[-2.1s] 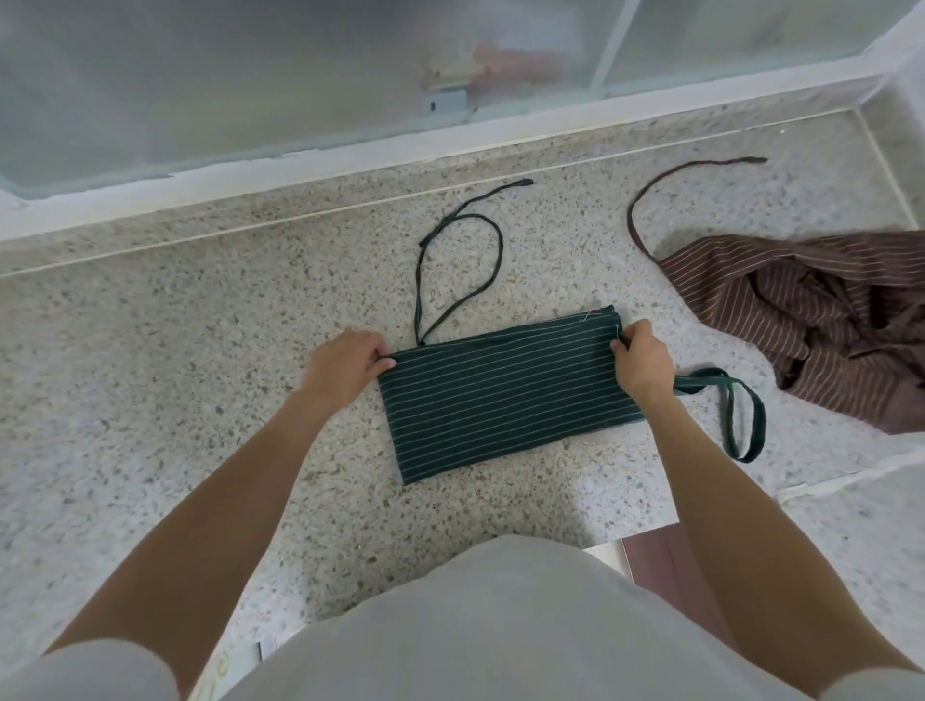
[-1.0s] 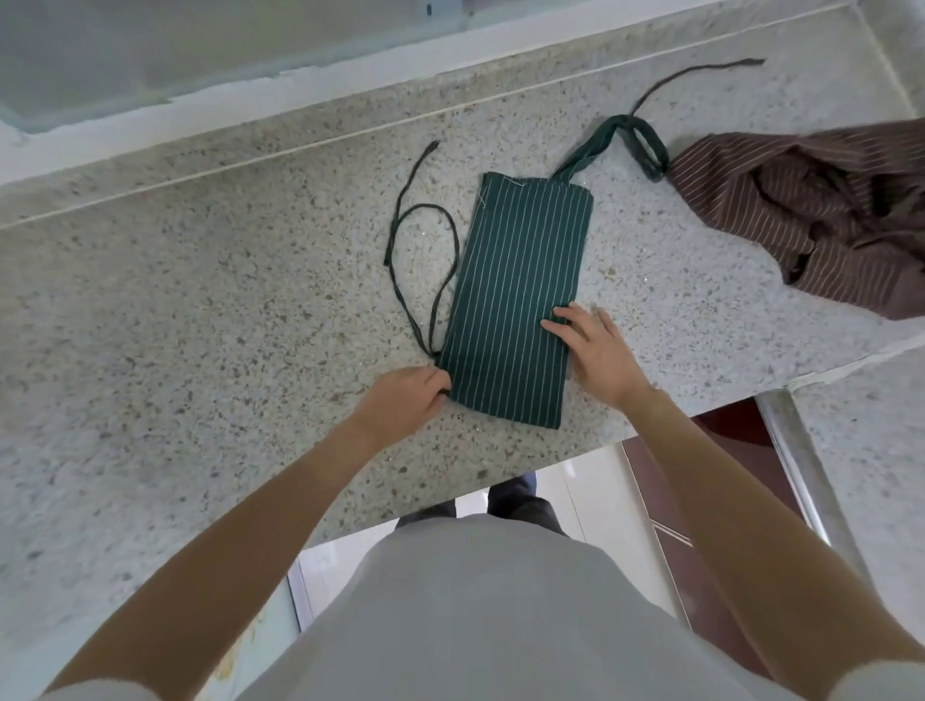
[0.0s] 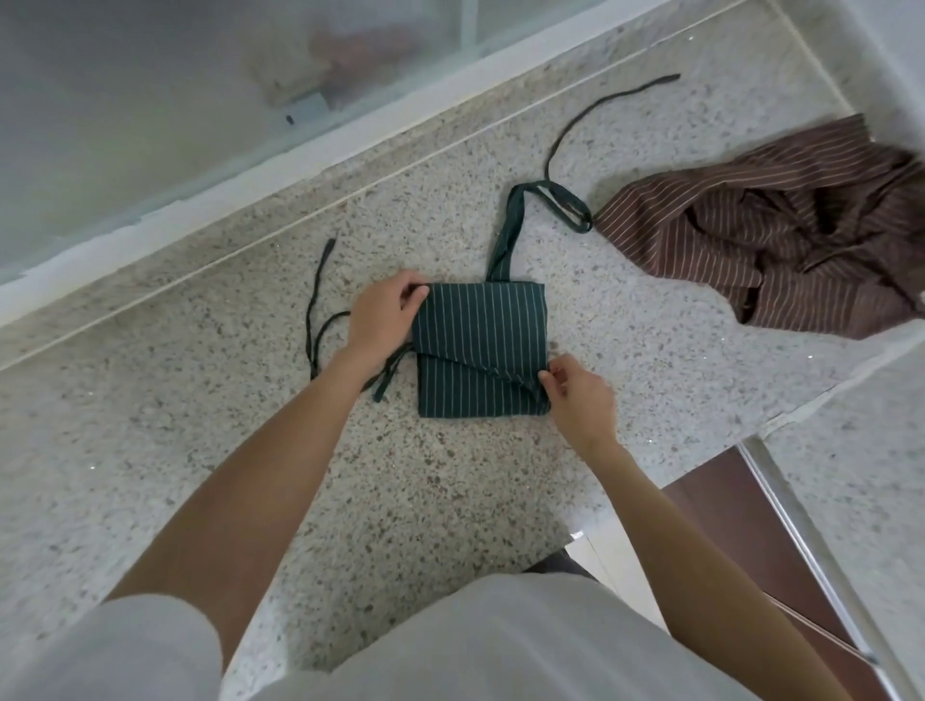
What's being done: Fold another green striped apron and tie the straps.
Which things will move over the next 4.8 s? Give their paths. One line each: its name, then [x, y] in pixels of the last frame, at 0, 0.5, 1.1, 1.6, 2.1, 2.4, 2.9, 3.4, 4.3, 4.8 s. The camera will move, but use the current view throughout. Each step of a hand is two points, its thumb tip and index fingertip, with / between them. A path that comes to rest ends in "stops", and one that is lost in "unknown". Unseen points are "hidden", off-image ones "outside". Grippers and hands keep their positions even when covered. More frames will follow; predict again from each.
green striped apron: [481, 348] [479, 347] [477, 325] [472, 327] [445, 403] [447, 400] [438, 392] [449, 412] [505, 356] [464, 414]
left hand: [424, 286]/[424, 283] [467, 382]/[461, 326] [446, 348]/[420, 321] [426, 302]/[407, 296] [460, 434]/[428, 377] [461, 435]/[426, 368] [431, 426]/[410, 369] [443, 432]/[435, 390] [384, 466]/[396, 486] [420, 459]/[412, 432]
right hand: [546, 369]/[552, 372] [516, 398]/[526, 355] [530, 324]/[535, 324] [517, 308]/[532, 315] [484, 413]/[490, 402] [464, 419]/[456, 388] [456, 410]/[454, 366] [465, 438]/[464, 383] [505, 368]/[507, 360] [480, 441]/[486, 405]

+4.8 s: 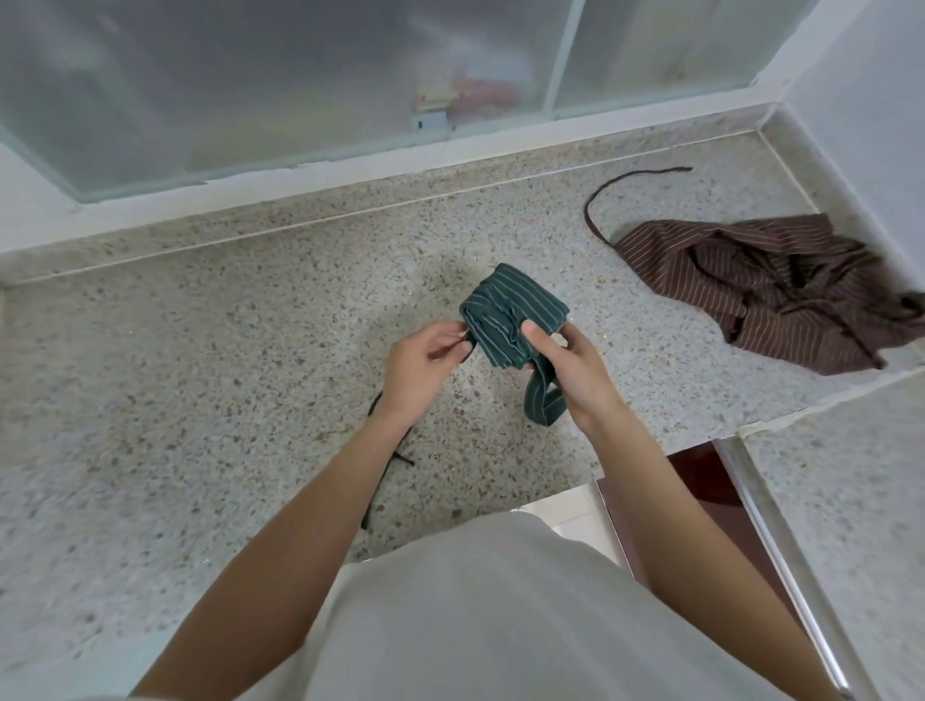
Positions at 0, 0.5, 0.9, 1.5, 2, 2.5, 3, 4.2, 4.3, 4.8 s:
green striped apron: [512, 314] [507, 330] [450, 340] [487, 295] [454, 326] [411, 307] [440, 295] [431, 325] [429, 327] [429, 337]
left hand: [470, 345]/[466, 329] [449, 351]/[455, 342] [412, 318]/[420, 304] [438, 347]/[458, 346] [420, 313]/[421, 312] [388, 318]/[385, 314] [418, 324]/[416, 309] [374, 315]/[371, 346] [367, 311]/[364, 344] [386, 348]/[396, 338]
right hand: [524, 323]/[528, 314] [521, 346]/[527, 304] [454, 365]/[451, 318] [500, 308]/[485, 281] [453, 325]/[470, 313] [407, 303]/[425, 321] [415, 296]/[405, 285] [392, 326]/[387, 330] [393, 327]/[385, 333] [384, 329]/[395, 337]

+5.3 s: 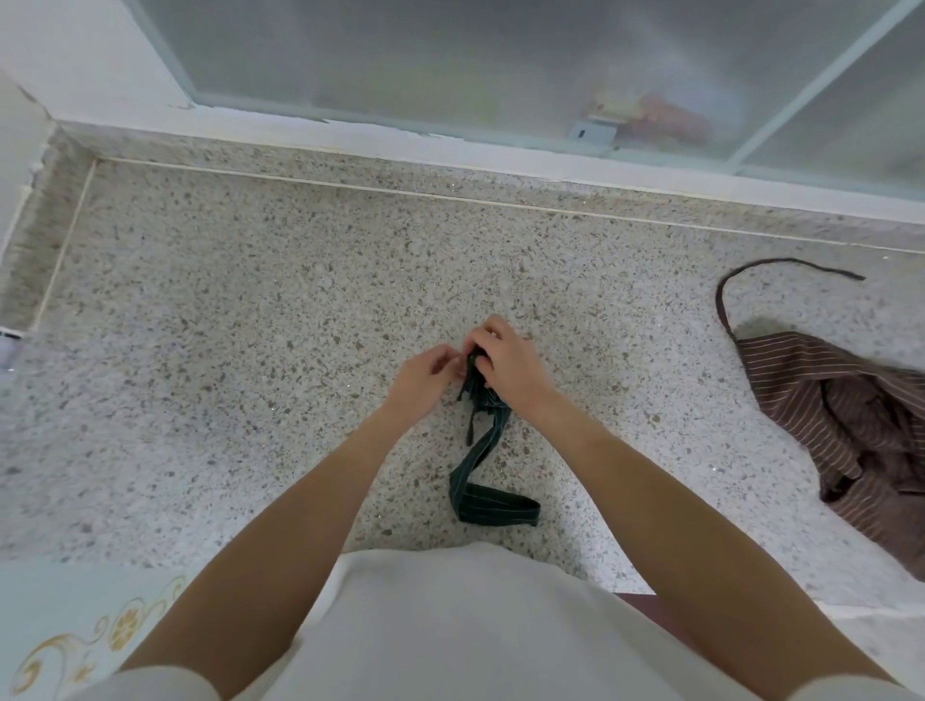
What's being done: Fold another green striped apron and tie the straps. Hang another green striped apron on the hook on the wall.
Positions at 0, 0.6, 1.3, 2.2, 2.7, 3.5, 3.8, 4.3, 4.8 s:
green striped apron: [486, 380] [477, 376] [466, 386] [461, 382] [455, 445] outside outside hidden hidden
left hand: [458, 357]/[464, 365] [449, 366]/[450, 360] [417, 378]/[412, 377] [443, 519]/[459, 516] [527, 514]/[560, 504] outside unknown
right hand: [481, 357]/[469, 353] [466, 366]/[457, 358] [486, 389]/[493, 380] [482, 561]/[495, 537] [641, 608]/[666, 619] outside unknown

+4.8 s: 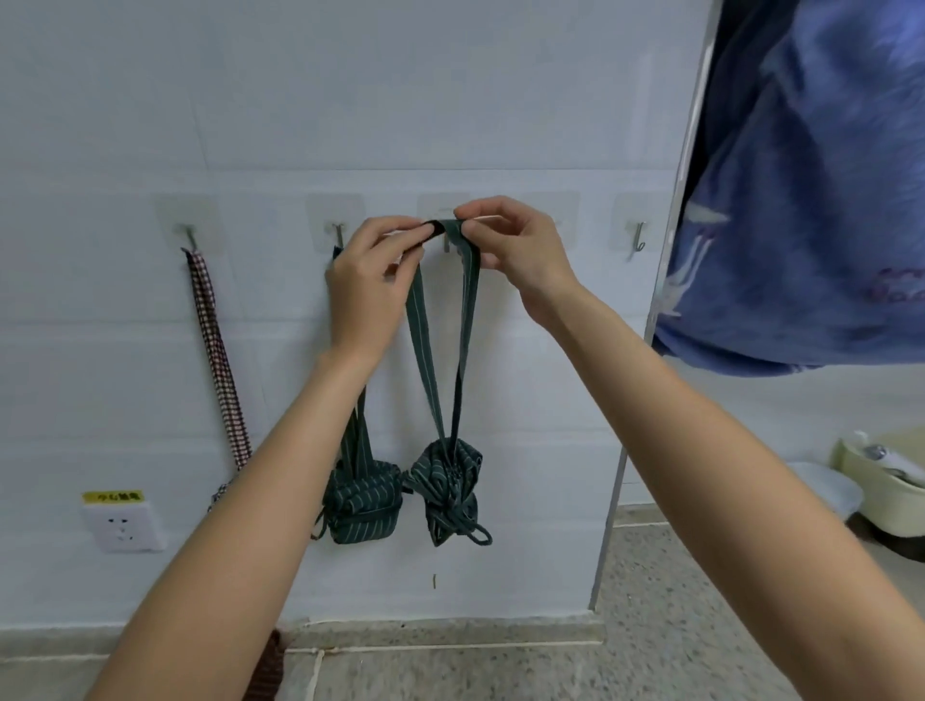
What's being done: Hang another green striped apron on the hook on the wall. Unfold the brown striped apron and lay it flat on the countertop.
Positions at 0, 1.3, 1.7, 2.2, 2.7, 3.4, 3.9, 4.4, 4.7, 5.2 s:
green striped apron: [447, 489] [459, 499] [458, 501] [455, 499] [455, 504] [455, 507] hidden hidden hidden hidden
brown striped apron: [267, 669] [267, 669] [267, 669] [267, 669] [267, 669] [267, 669] [267, 669] outside outside hidden
left hand: [415, 243]/[425, 222] [444, 503]/[469, 460] [439, 470]/[436, 447] [451, 485]/[443, 460] [453, 485]/[440, 454] outside outside outside outside outside
right hand: [466, 230]/[460, 220] [470, 506]/[477, 456] [463, 492]/[470, 463] [458, 493]/[464, 461] [464, 501]/[486, 459] outside outside outside outside outside

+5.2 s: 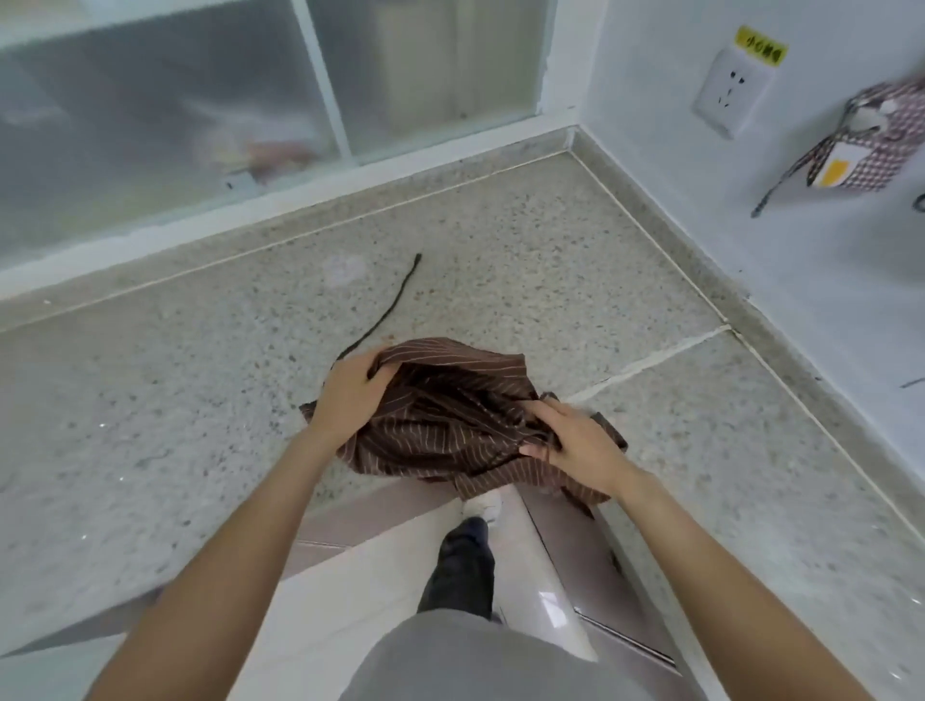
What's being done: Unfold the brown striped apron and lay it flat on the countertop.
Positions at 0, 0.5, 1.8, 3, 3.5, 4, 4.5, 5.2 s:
brown striped apron: [448, 416] [365, 550] [202, 559] [215, 480] [196, 474] [173, 467] [170, 438] [185, 436]
left hand: [397, 354]/[406, 346] [332, 517]/[291, 423] outside/[17, 507] [222, 486]/[218, 475] [131, 421]/[144, 405] [35, 384]/[49, 382] [38, 315]/[34, 298] [139, 352]/[111, 328]
right hand: [518, 448]/[514, 402] [452, 465]/[403, 480] [311, 429]/[277, 434] [257, 436]/[256, 417] [250, 400]/[238, 365] [239, 338]/[249, 329] [200, 253]/[216, 243] [195, 358]/[200, 313]

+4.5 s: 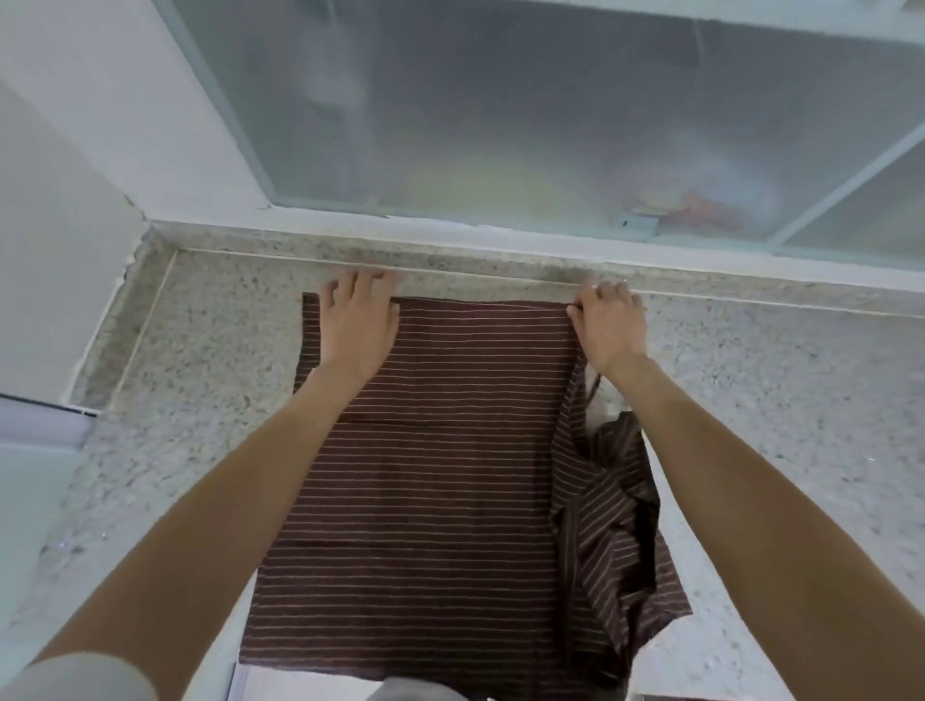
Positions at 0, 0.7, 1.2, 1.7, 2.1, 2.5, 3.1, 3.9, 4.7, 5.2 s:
brown striped apron: [455, 499] [448, 481] [448, 466] [507, 494] [559, 503] [579, 507] [595, 504] [594, 499] [521, 493] [518, 491]
left hand: [391, 304]/[392, 280] [439, 362]/[413, 312] [534, 448]/[518, 408] [616, 456]/[600, 416] [658, 522]/[639, 456] [758, 521]/[707, 490] [781, 574]/[761, 492] [624, 590]/[620, 566] [487, 584]/[477, 517] [420, 676]/[437, 652]
right hand: [573, 302]/[586, 289] [493, 400]/[509, 341] [600, 470]/[643, 436] [816, 527]/[816, 492] [733, 580]/[729, 548] [849, 548]/[845, 541] [884, 552]/[871, 524] [736, 644]/[708, 627] [532, 673]/[538, 633] [511, 694]/[524, 607]

